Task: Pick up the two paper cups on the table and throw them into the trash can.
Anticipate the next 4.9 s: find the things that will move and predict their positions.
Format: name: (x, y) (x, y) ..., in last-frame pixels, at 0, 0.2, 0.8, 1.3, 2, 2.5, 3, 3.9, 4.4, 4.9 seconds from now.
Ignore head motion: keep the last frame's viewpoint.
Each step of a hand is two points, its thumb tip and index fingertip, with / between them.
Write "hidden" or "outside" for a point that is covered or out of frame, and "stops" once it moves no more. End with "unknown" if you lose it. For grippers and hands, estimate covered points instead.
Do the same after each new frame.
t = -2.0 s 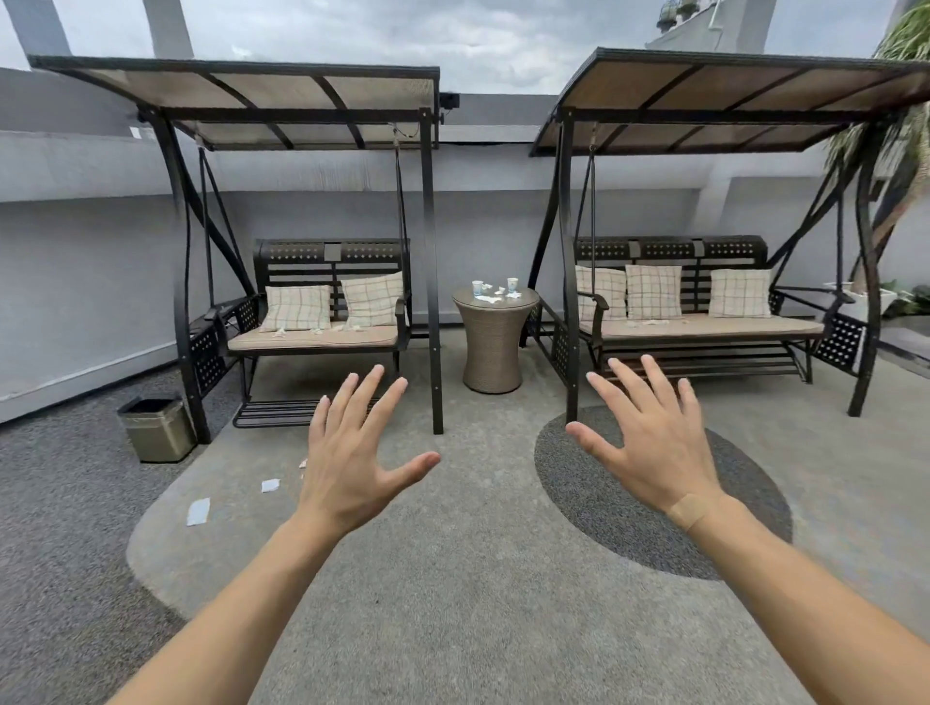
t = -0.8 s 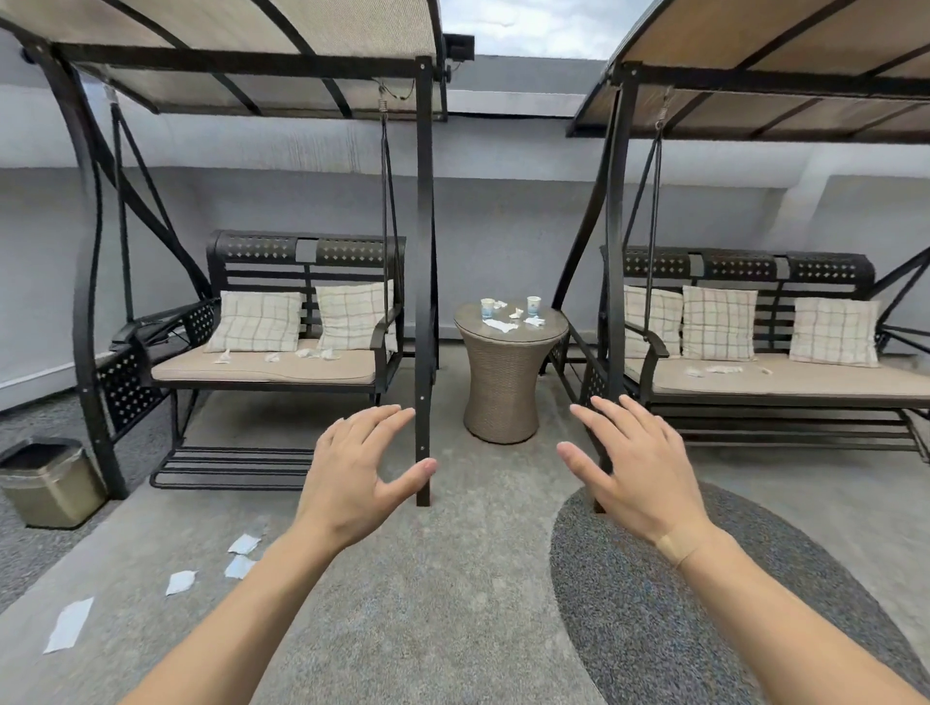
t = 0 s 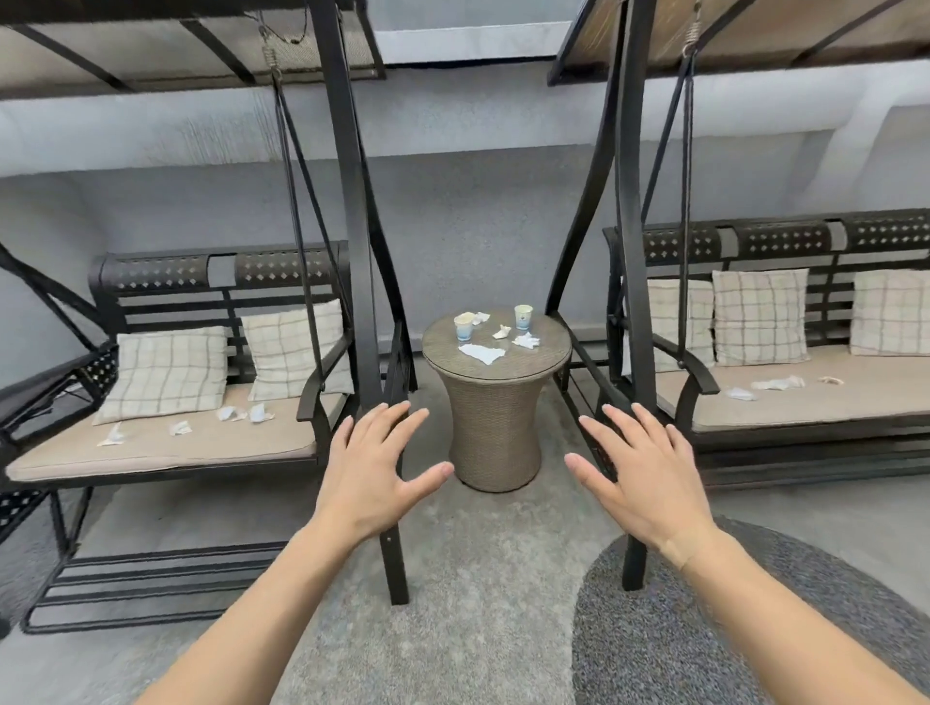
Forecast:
blue and white paper cup: (464, 327) (464, 327) (464, 327) (464, 327) (464, 327) (465, 325) (465, 316) (446, 263) (383, 294) (261, 424)
blue and white paper cup: (523, 317) (523, 317) (523, 317) (523, 317) (523, 317) (522, 315) (516, 306) (484, 256) (416, 276) (299, 352)
left hand: (448, 458)/(428, 401) (467, 396)/(446, 360) (465, 315)/(452, 303) (483, 295)/(471, 289) (473, 309)/(460, 299) (472, 329)/(459, 316) (471, 317)/(460, 308) (457, 271)/(440, 249) (397, 298)/(364, 278) (290, 412)/(230, 407)
right hand: (575, 449)/(586, 413) (568, 382)/(577, 359) (522, 303)/(532, 294) (522, 287)/(530, 282) (518, 295)/(525, 287) (515, 322)/(520, 306) (512, 307)/(516, 294) (482, 264)/(479, 244) (417, 287)/(398, 267) (309, 369)/(273, 342)

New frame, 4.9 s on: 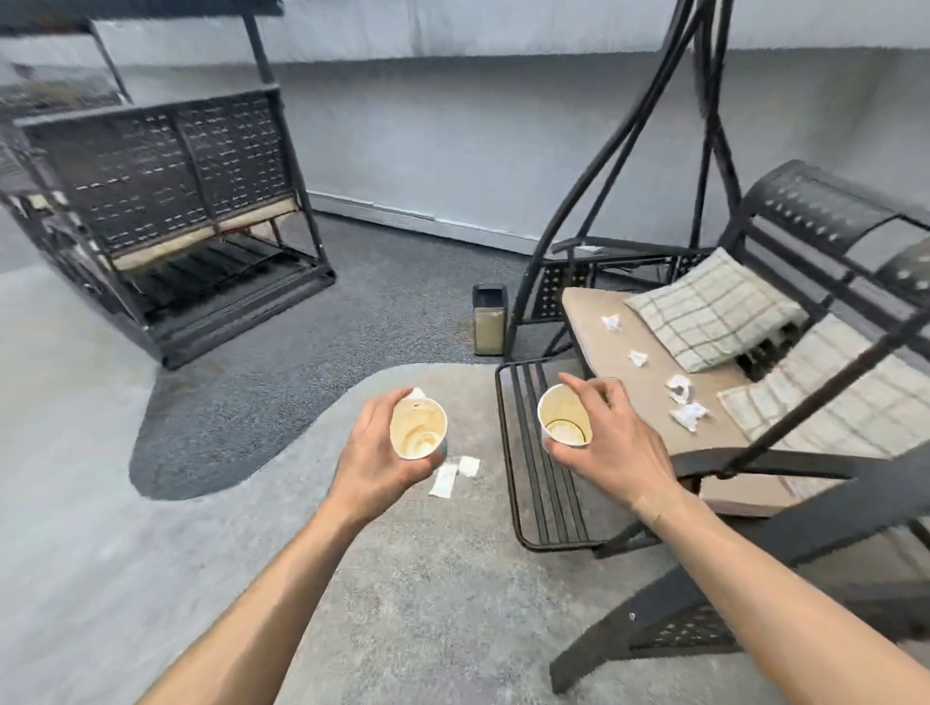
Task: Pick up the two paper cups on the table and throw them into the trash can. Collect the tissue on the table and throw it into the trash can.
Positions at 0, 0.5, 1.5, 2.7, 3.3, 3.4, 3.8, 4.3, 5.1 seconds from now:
blue and white paper cup: (418, 430) (345, 365) (367, 233) (454, 195) (476, 261) (481, 275) (488, 299) (487, 293) hidden
blue and white paper cup: (565, 417) (447, 348) (418, 228) (484, 198) (490, 267) (490, 279) (491, 302) (484, 306) (484, 306)
left hand: (443, 453)/(413, 388) (364, 377)/(341, 334) (376, 237)/(367, 217) (456, 201)/(456, 185) (475, 265)/(479, 254) (478, 279)/(483, 267) (486, 303)/(492, 292) (487, 296)/(490, 288) (506, 169)/(517, 167)
right hand: (547, 445)/(561, 375) (436, 367)/(447, 318) (412, 239)/(421, 216) (478, 205)/(490, 193) (484, 269)/(497, 262) (485, 282)/(498, 274) (486, 303)/(499, 297) (488, 292)/(500, 289) (514, 171)/(528, 171)

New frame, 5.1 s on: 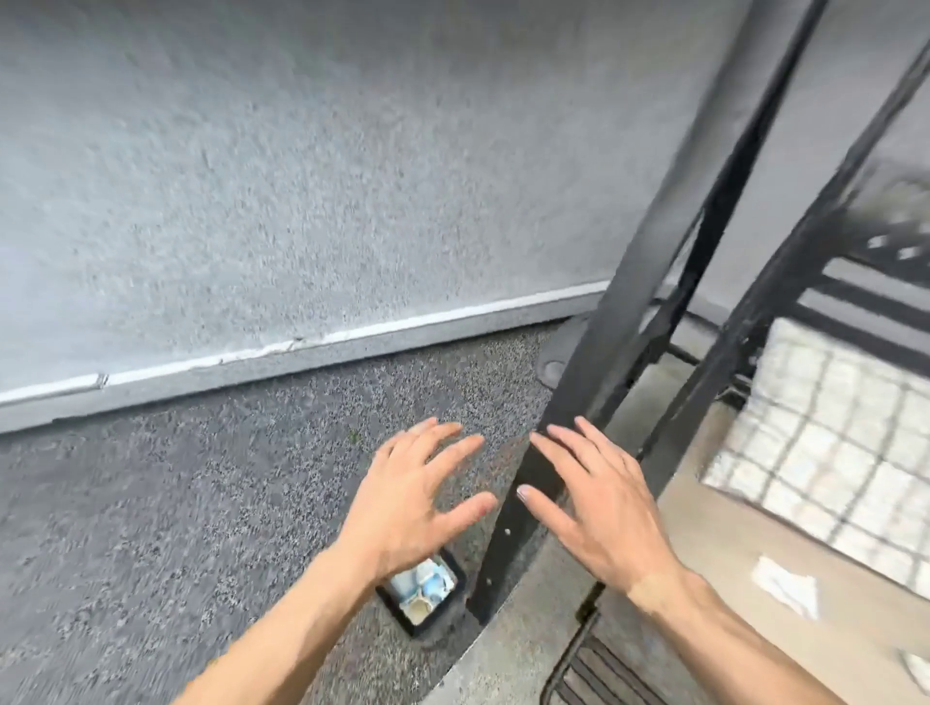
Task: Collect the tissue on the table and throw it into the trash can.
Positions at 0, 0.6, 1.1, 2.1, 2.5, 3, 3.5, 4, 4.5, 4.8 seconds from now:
left hand: (499, 491)/(492, 427) outside unknown
right hand: (537, 485)/(549, 431) outside unknown

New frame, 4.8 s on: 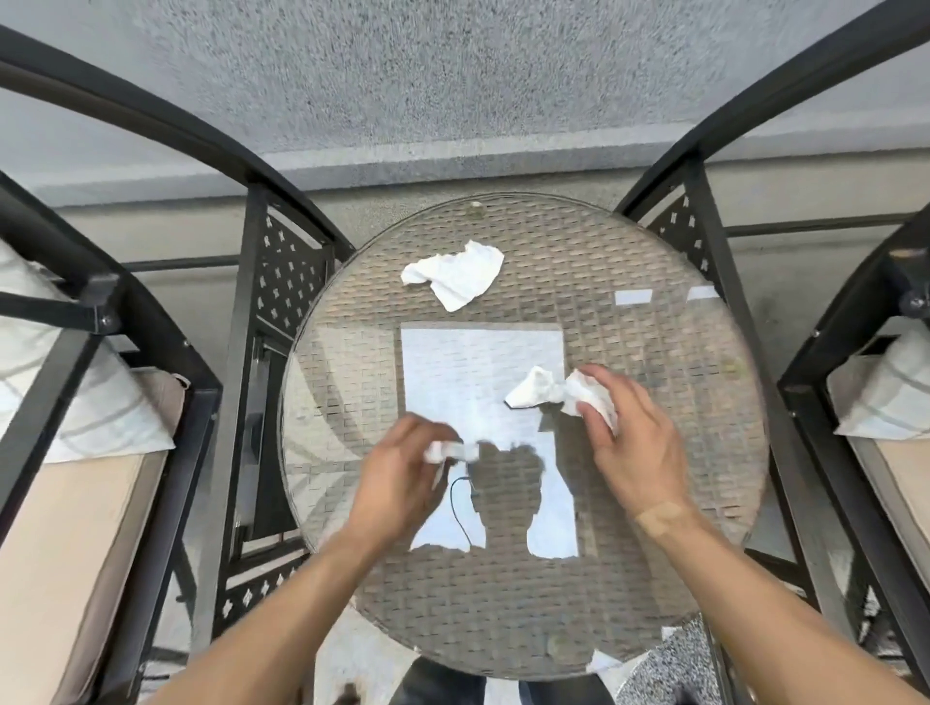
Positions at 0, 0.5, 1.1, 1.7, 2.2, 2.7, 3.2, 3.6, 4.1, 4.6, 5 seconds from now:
large white tissue: (450, 452) (457, 396) (464, 339) (319, 368) hidden hidden hidden hidden hidden hidden hidden
crumpled white tissue: (589, 395) (535, 377) (530, 412) (587, 363) hidden hidden hidden hidden hidden hidden hidden
twisted white tissue: (456, 273) (481, 259) (479, 314) (376, 349) hidden hidden hidden hidden hidden hidden hidden
small white tissue wad: (533, 388) (514, 392) (524, 413) (539, 360) hidden hidden hidden hidden hidden hidden hidden
left hand: (441, 438)/(448, 420) (487, 274)/(479, 252) (450, 320)/(460, 298) (331, 364)/(357, 348) unknown
right hand: (577, 404)/(577, 364) (518, 387)/(511, 371) (563, 423)/(536, 387) (579, 396)/(566, 343) unknown

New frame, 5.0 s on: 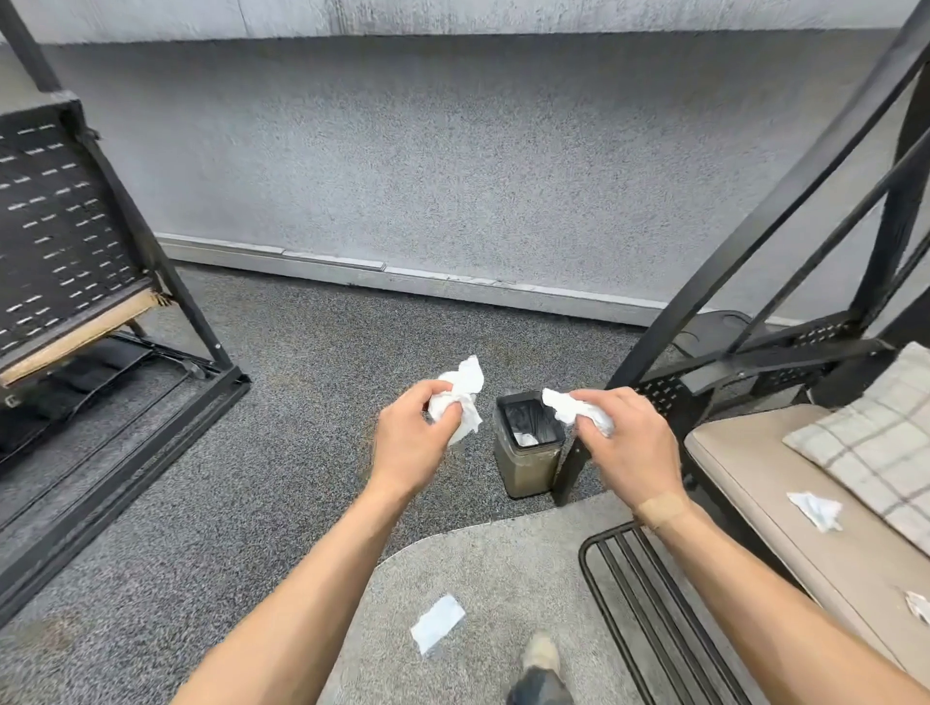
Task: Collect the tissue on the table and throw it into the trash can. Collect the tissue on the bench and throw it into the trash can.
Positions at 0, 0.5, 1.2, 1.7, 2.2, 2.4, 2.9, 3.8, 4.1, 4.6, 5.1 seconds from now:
large white tissue: (449, 410) (517, 294) (515, 372) (520, 415) (524, 402) hidden hidden hidden hidden hidden hidden
crumpled white tissue: (577, 410) (585, 317) (557, 395) (537, 438) (538, 439) (538, 439) (538, 439) hidden hidden hidden hidden
twisted white tissue: (465, 382) (527, 281) (519, 361) (522, 409) (526, 401) hidden hidden hidden hidden hidden hidden
small white tissue wad: (557, 401) (574, 296) (549, 373) (534, 422) hidden hidden hidden hidden hidden hidden hidden
left hand: (459, 400)/(458, 386) (520, 292)/(519, 286) (517, 368)/(513, 364) (517, 416)/(515, 410) (520, 402)/(521, 394) (536, 372)/(537, 362) (613, 252)/(613, 230) (811, 297)/(851, 267) outside unknown
right hand: (582, 411)/(572, 391) (589, 303)/(583, 292) (556, 378)/(555, 371) (540, 422)/(540, 418) (546, 410)/(548, 403) (558, 381)/(561, 374) (630, 256)/(643, 244) (863, 338)/(925, 331) outside unknown

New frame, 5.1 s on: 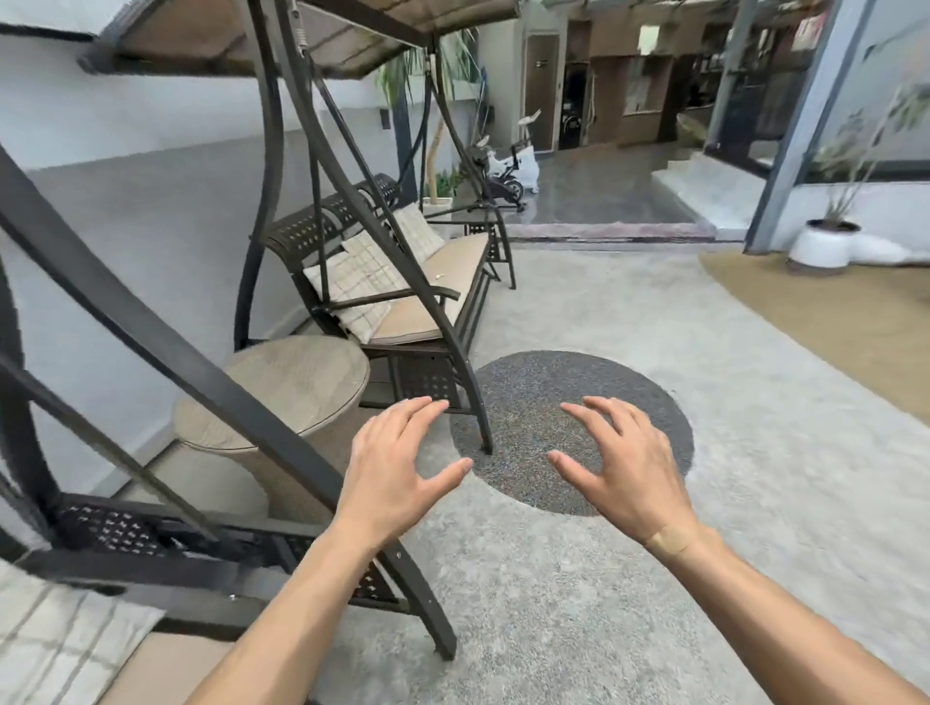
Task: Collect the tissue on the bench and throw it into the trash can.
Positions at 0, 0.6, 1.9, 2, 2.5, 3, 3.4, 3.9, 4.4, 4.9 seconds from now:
left hand: (467, 459)/(446, 401) (517, 303)/(505, 279) (518, 208)/(506, 199) (517, 206)/(505, 199) (497, 195)/(483, 191) (450, 207)/(434, 207) (437, 230)/(422, 232) (443, 293)/(426, 298) (436, 302)/(432, 304) (441, 288)/(432, 293)
right hand: (554, 455)/(566, 405) (573, 309)/(584, 287) (542, 203)/(545, 193) (540, 200)/(543, 190) (517, 186)/(514, 177) (463, 199)/(456, 192) (444, 221)/(436, 218) (445, 269)/(438, 269) (441, 276)/(440, 280) (440, 288)/(433, 289)

